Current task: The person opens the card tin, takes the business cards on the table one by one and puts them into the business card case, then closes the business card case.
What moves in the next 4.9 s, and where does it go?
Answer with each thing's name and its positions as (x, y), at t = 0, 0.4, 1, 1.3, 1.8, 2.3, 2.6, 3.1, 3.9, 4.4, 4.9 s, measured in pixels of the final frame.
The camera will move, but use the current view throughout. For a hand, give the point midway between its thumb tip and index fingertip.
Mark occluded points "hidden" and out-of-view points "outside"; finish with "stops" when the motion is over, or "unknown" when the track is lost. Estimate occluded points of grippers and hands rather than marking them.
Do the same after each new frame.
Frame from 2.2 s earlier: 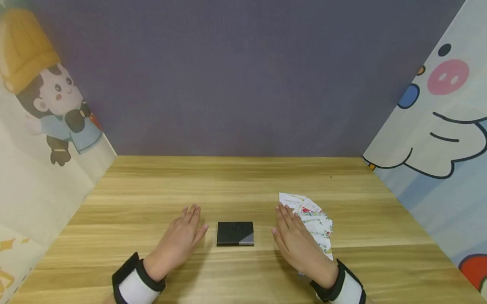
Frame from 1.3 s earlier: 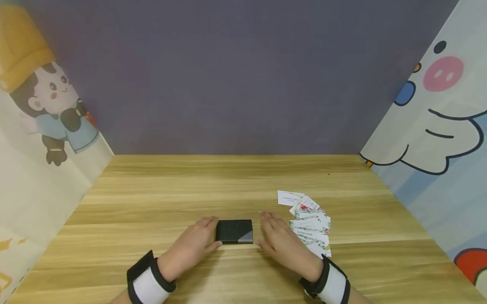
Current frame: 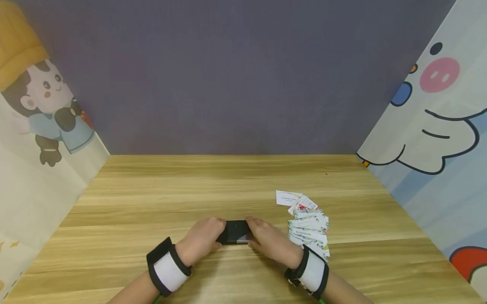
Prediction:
left hand: (223, 242) (222, 242) (224, 233) (223, 222) (224, 207) (224, 215) (223, 220) (221, 227) unknown
right hand: (249, 231) (249, 231) (250, 231) (250, 228) (250, 228) (250, 229) (251, 230) (277, 230) (309, 255) (312, 258) (310, 249)

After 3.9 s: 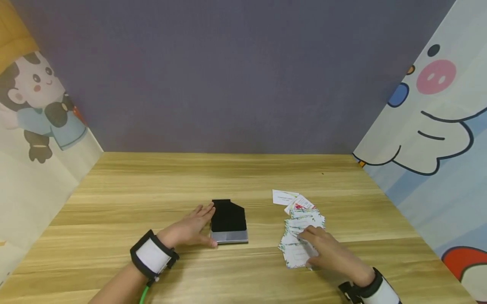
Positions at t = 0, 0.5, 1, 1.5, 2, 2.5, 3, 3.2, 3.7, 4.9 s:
business card with green leaf border: (299, 256) (299, 255) (300, 250) (288, 232) (269, 221) (246, 214) (232, 212) (229, 212) (228, 220) (226, 227)
right hand: (305, 254) (308, 258) (306, 249) (298, 227) (278, 215) (255, 206) (241, 204) (238, 205) (236, 212) (237, 224)

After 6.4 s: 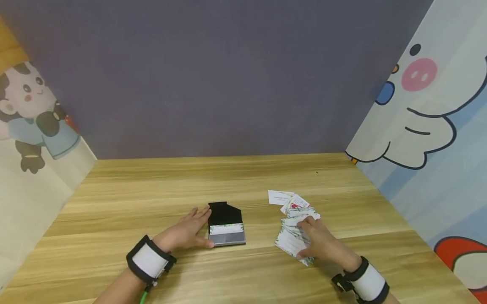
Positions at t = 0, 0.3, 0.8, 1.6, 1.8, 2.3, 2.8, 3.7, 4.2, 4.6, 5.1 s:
business card with green leaf border: (292, 245) (292, 244) (291, 243) (281, 225) (272, 220) (249, 214) (229, 214) (224, 225) stops
right hand: (301, 243) (300, 248) (298, 248) (291, 220) (282, 215) (258, 207) (237, 208) (230, 219) (232, 226) (231, 228) (245, 225)

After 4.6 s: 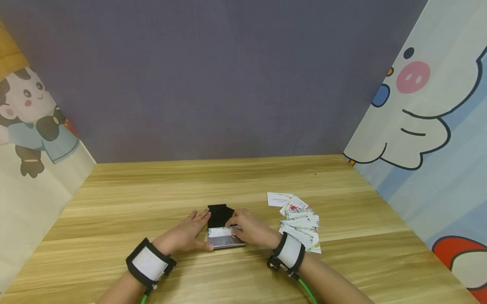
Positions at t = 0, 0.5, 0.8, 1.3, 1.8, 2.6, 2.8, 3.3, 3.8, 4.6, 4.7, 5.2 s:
business card with green leaf border: (300, 236) (300, 236) (300, 236) (300, 236) (291, 236) (290, 235) (290, 235) (288, 232) (270, 222) (242, 218) (239, 218) (229, 218)
right hand: (230, 230) (245, 226) (262, 226) (288, 230) (297, 238) (299, 242) (299, 239) (297, 226) (280, 215) (250, 210) (248, 210) (236, 212)

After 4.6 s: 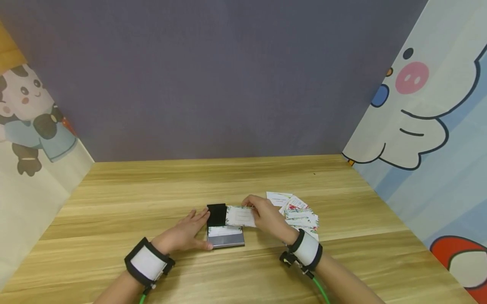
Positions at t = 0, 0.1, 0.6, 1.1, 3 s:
business card with green leaf border: (241, 217) (239, 217) (227, 218) (224, 222) (222, 231)
right hand: (249, 209) (247, 210) (235, 211) (231, 215) (230, 230)

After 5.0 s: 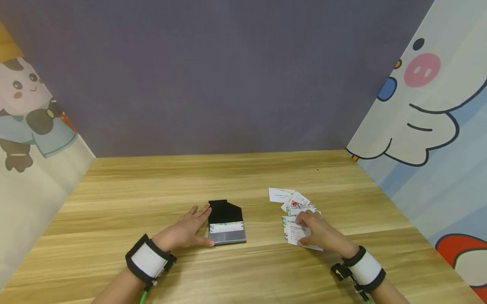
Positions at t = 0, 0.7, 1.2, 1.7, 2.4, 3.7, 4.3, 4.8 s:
white business card with yellow accents: (298, 236) (298, 233) (295, 230) (283, 224) (258, 216) (222, 211) (221, 218) (220, 223)
right hand: (301, 236) (298, 232) (297, 222) (285, 216) (262, 209) (226, 206) (224, 213) (225, 221)

